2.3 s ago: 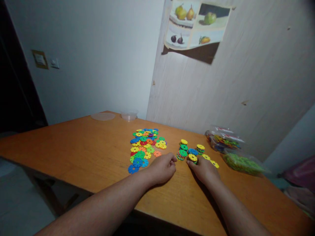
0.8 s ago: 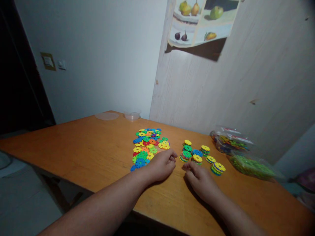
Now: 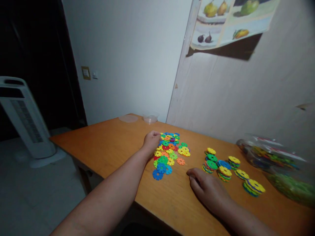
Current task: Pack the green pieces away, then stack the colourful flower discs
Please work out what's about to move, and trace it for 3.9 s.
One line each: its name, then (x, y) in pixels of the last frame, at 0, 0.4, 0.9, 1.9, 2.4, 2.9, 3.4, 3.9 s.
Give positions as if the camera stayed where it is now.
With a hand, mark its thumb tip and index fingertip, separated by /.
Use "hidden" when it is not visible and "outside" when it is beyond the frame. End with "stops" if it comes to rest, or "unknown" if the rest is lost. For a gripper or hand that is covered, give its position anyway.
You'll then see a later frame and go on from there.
dark blue flower disc: (161, 168) (161, 167) (183, 176) (187, 181) hidden hidden hidden hidden
orange flower disc: (181, 161) (181, 161) (181, 161) (187, 174) (186, 179) hidden hidden hidden
right hand: (192, 179)/(187, 175) (162, 172)/(163, 165) (183, 170)/(188, 177) (186, 168)/(191, 173) (175, 166)/(179, 168) (165, 163)/(167, 166) (171, 165)/(175, 167) (170, 166)/(172, 162)

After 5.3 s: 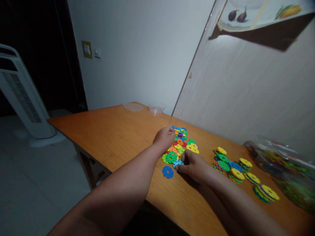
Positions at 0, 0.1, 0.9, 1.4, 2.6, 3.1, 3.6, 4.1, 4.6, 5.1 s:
light blue flower disc: (178, 164) (180, 163) (197, 164) (195, 174) (196, 176) hidden hidden hidden hidden hidden
dark blue flower disc: (168, 172) (168, 172) (168, 172) (168, 172) hidden (197, 176) hidden hidden hidden hidden
green flower disc: (170, 158) (170, 158) (170, 158) (170, 158) (170, 158) (170, 158) (169, 159) (192, 164) (198, 176) (198, 176)
left hand: (173, 134)/(174, 135) (177, 135)/(177, 137) (192, 146)/(189, 145) (182, 135)/(179, 138) (178, 134)/(176, 138) stops
right hand: (177, 166)/(183, 162) (180, 160)/(185, 159) (196, 167)/(197, 164) (195, 174)/(196, 172) unknown

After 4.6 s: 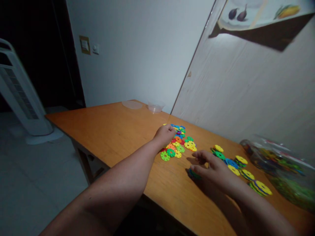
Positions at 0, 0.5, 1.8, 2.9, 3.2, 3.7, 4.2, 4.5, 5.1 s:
lime green flower disc: (165, 156) (165, 156) (163, 154) (195, 172) (195, 172) (195, 172) hidden hidden hidden
orange flower disc: hidden hidden hidden (174, 150) (172, 149) (191, 159) (196, 170) (196, 171) (195, 172)
right hand: (192, 166)/(191, 159) (173, 157)/(174, 153) (161, 156)/(170, 156) (190, 155)/(196, 161) (171, 153)/(178, 152) (189, 162)/(194, 162) (192, 177)/(194, 172) (189, 167)/(193, 164) (176, 157)/(181, 155)

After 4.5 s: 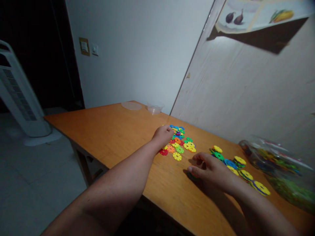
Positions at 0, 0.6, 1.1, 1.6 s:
yellow flower disc: (177, 156) (176, 154) (198, 169) (195, 171)
right hand: (188, 168)/(192, 165) (175, 158)/(181, 156) (197, 161)/(203, 167) (183, 151)/(188, 154)

